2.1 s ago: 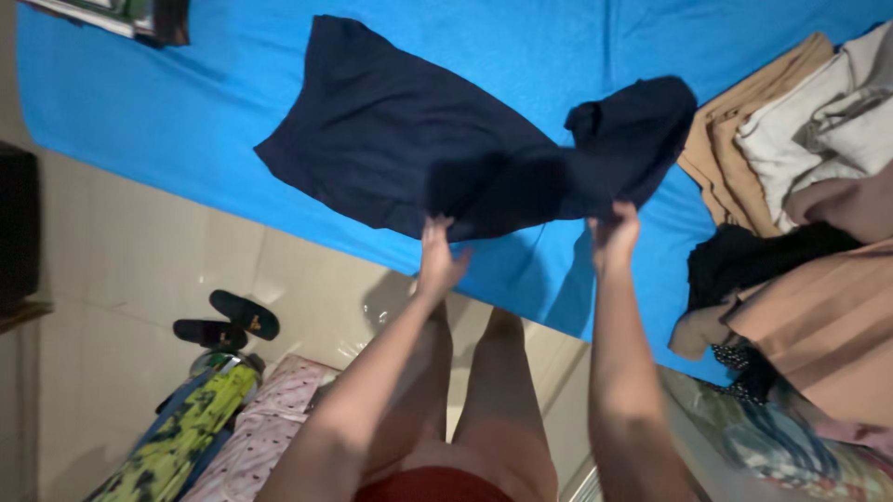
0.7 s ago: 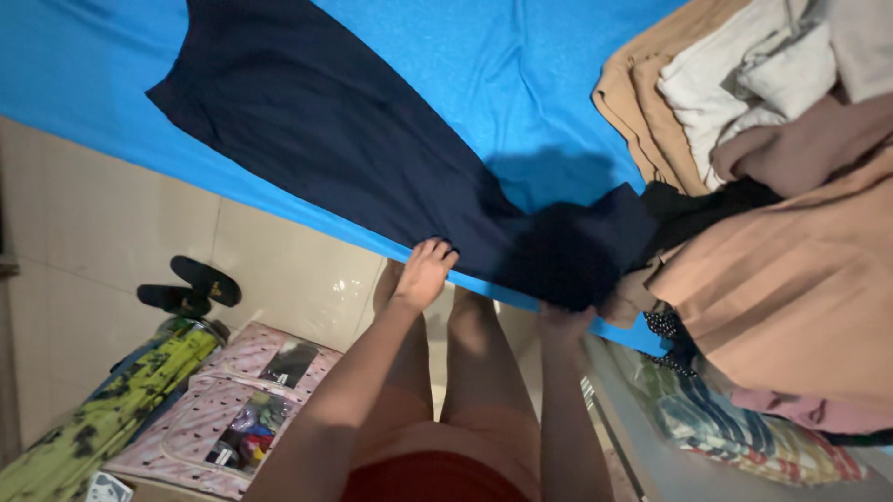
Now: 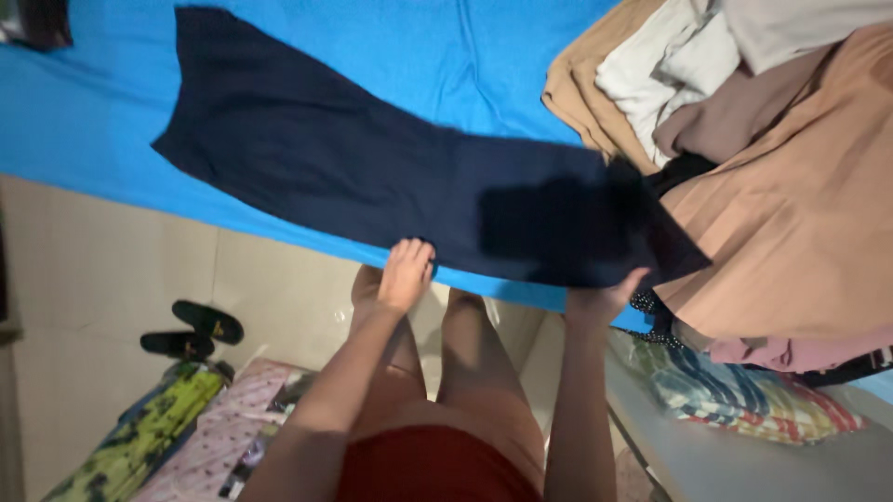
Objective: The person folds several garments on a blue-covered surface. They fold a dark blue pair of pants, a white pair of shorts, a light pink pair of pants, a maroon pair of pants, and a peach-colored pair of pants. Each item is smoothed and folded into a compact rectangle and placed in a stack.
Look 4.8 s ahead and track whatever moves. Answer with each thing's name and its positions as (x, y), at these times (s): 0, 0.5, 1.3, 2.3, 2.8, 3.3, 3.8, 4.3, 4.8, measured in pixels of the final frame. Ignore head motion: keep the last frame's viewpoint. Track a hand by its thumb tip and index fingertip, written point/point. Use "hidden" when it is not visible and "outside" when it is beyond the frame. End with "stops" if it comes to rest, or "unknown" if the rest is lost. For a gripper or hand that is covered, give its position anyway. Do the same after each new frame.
dark navy pants: (412, 179) (387, 158) (318, 123) (214, 91) (255, 209) (328, 330) (335, 360) (279, 433) (265, 440)
left hand: (428, 267)/(430, 257) (368, 191)/(390, 194) (164, 106)/(189, 114) (305, 199)/(307, 158) (462, 296)/(451, 229) (588, 439)/(600, 416) (655, 480)/(667, 440) outside outside
right hand: (642, 269)/(612, 232) (559, 246)/(574, 241) (430, 193)/(460, 192) (326, 184)/(353, 142) (516, 311)/(521, 273) (645, 477)/(658, 450) outside outside outside

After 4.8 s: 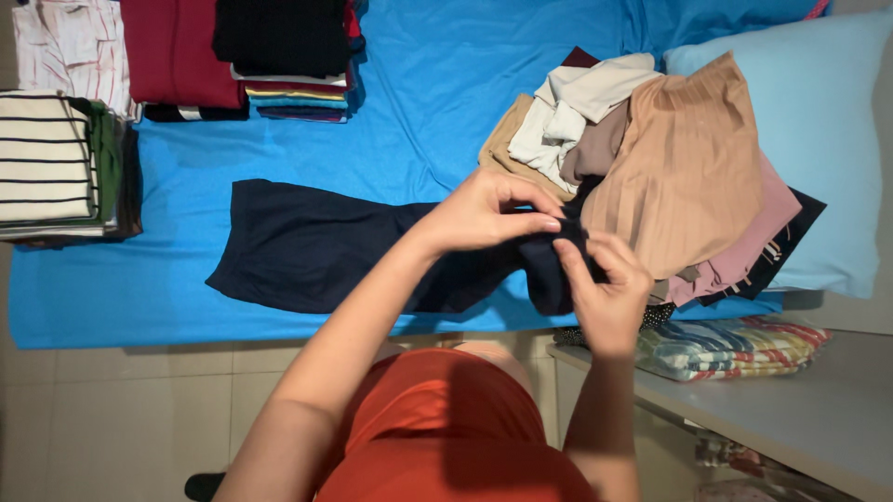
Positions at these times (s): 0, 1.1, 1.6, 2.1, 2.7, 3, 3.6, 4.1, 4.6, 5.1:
dark navy pants: (377, 251) (490, 267) (481, 262) (468, 259) (433, 244) (413, 236) (425, 245) (416, 244) (412, 244) (412, 238)
left hand: (553, 228)/(558, 220) (445, 236)/(437, 220) (378, 236)/(372, 227) (328, 227)/(299, 203) (268, 226)/(258, 229) (204, 233)/(199, 244) (444, 305)/(444, 275) (442, 292)/(443, 272) (487, 287)/(482, 267) (514, 255)/(505, 228)
right hand: (563, 246)/(572, 243) (764, 297)/(776, 278) (735, 263)/(732, 253) (704, 288)/(704, 288) (630, 257)/(636, 262) (624, 249)/(635, 251) (630, 226)/(641, 224) (625, 232)/(634, 230) (612, 220)/(620, 217) (602, 219)/(605, 212)

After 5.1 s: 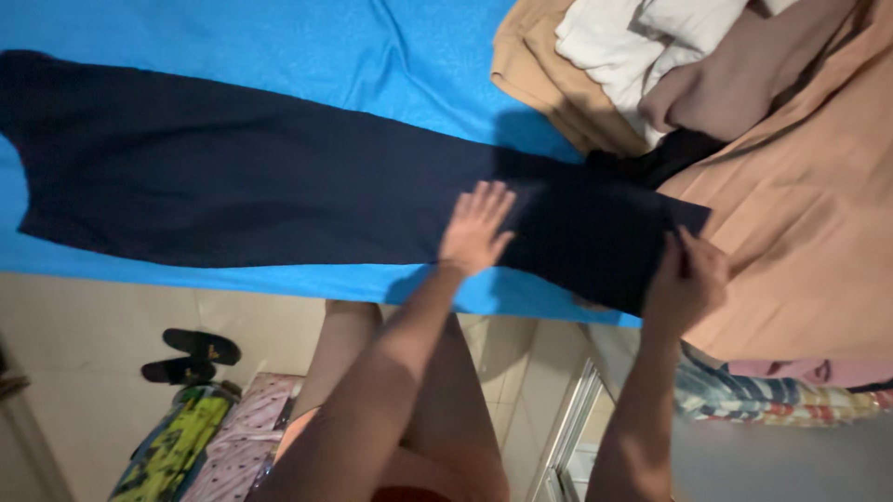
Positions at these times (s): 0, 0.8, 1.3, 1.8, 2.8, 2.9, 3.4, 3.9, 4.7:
dark navy pants: (349, 188) (354, 179) (287, 166) (174, 152) (195, 129) (196, 130) (218, 132) (211, 128) (173, 132)
left hand: (511, 235)/(509, 190) (506, 257)/(512, 204) (410, 207)/(389, 165) (66, 158)/(155, 139) (12, 87)/(2, 78) (15, 83)/(12, 76) (45, 66)/outside (22, 29)/outside (73, 71)/(53, 42)
right hand: (672, 239)/(683, 232) (676, 247)/(687, 231) (553, 225)/(589, 202) (200, 193)/(200, 139) (359, 147)/(380, 158) (356, 146)/(376, 153) (396, 132)/(418, 123) (374, 105)/(388, 59) (105, 59)/(107, 48)

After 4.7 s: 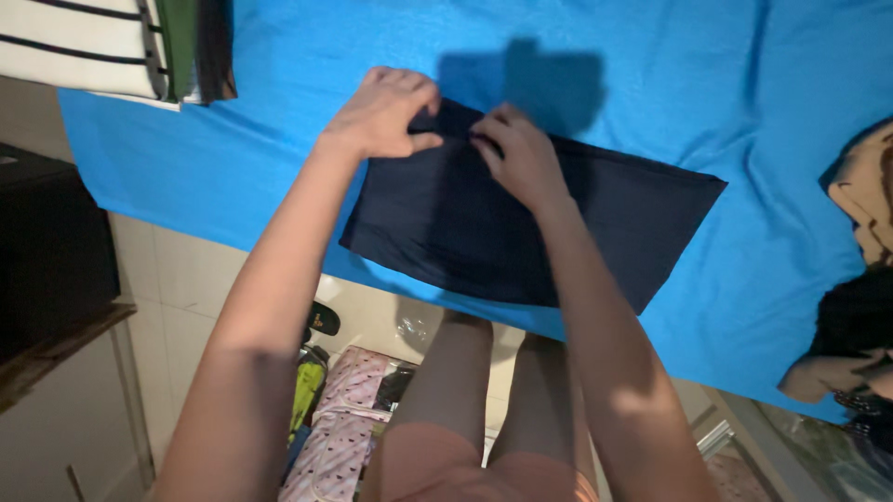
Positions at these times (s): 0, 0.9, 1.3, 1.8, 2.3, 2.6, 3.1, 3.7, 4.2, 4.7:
dark navy pants: (509, 216) (523, 205) (525, 207) (512, 200) (505, 194) (494, 203) (445, 180) (442, 191) (422, 193) (426, 198)
left hand: (432, 144)/(422, 114) (461, 163)/(483, 126) (451, 181)/(444, 123) (472, 240)/(453, 196) (574, 277)/(552, 238) (458, 226)/(511, 208) (389, 129)/(387, 112) (374, 99)/(364, 102) (513, 168)/(518, 142) (514, 123)/(513, 109)
right hand: (475, 142)/(478, 132) (478, 166)/(497, 125) (662, 187)/(721, 171) (611, 263)/(657, 243) (641, 272)/(660, 246) (570, 273)/(619, 223) (359, 252)/(377, 185) (473, 269)/(494, 256) (472, 294)/(477, 289) (457, 312)/(464, 309)

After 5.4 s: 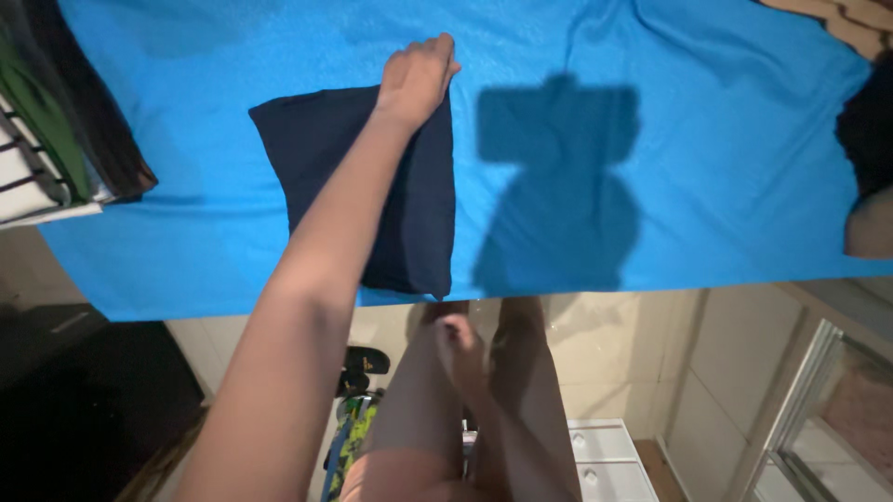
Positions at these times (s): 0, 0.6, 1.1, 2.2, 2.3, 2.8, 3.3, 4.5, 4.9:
dark navy pants: (380, 188) (387, 192) (384, 193) (383, 185) (383, 186) (373, 184) (374, 175) (282, 110) (269, 145)
left hand: (459, 60)/(442, 50) (423, 87)/(413, 76) (314, 209)/(302, 219) (362, 162)/(320, 112) (360, 161)/(318, 112) (314, 223)/(275, 206) (303, 160)/(291, 159) (271, 171)/(214, 141) (357, 233)/(326, 203)
right hand: (441, 327)/(444, 319) (455, 287)/(455, 307) (459, 243)/(466, 242) (391, 151)/(432, 108) (394, 200)/(420, 159) (447, 253)/(463, 235) (421, 160)/(430, 143) (343, 197)/(361, 157) (383, 276)/(374, 224)

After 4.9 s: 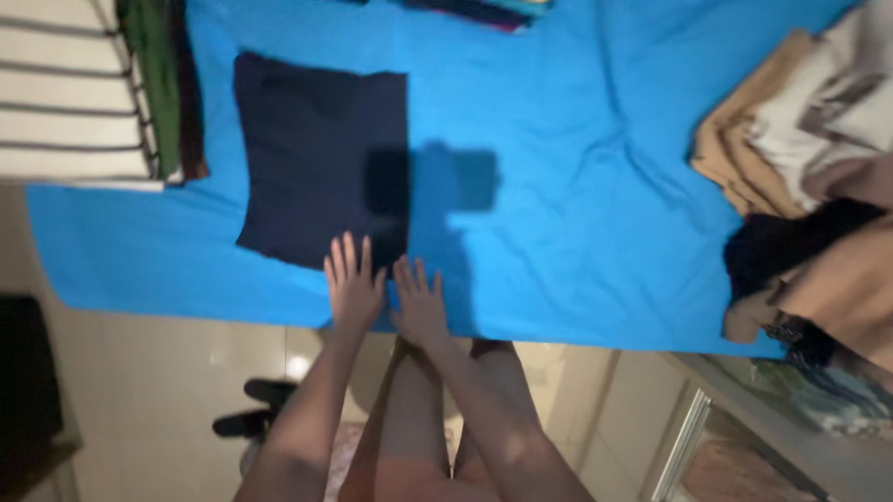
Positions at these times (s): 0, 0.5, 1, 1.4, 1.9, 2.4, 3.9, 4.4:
off-white shorts: (865, 59) (865, 59) (865, 59) (877, 29) (693, 151) (589, 229) (544, 234) (589, 218)
left hand: (383, 269)/(365, 237) (520, 335)/(521, 303) (784, 238)/(780, 214) (773, 218)/(763, 205) (699, 166)/(681, 169) (598, 282)/(575, 269) (477, 254)/(434, 229) (454, 316)/(430, 294)
right hand: (393, 312)/(398, 264) (529, 323)/(531, 306) (886, 215)/outside outside (793, 295)/(796, 269) (680, 269)/(678, 267) (757, 326)/(766, 320) (735, 378)/(778, 360)

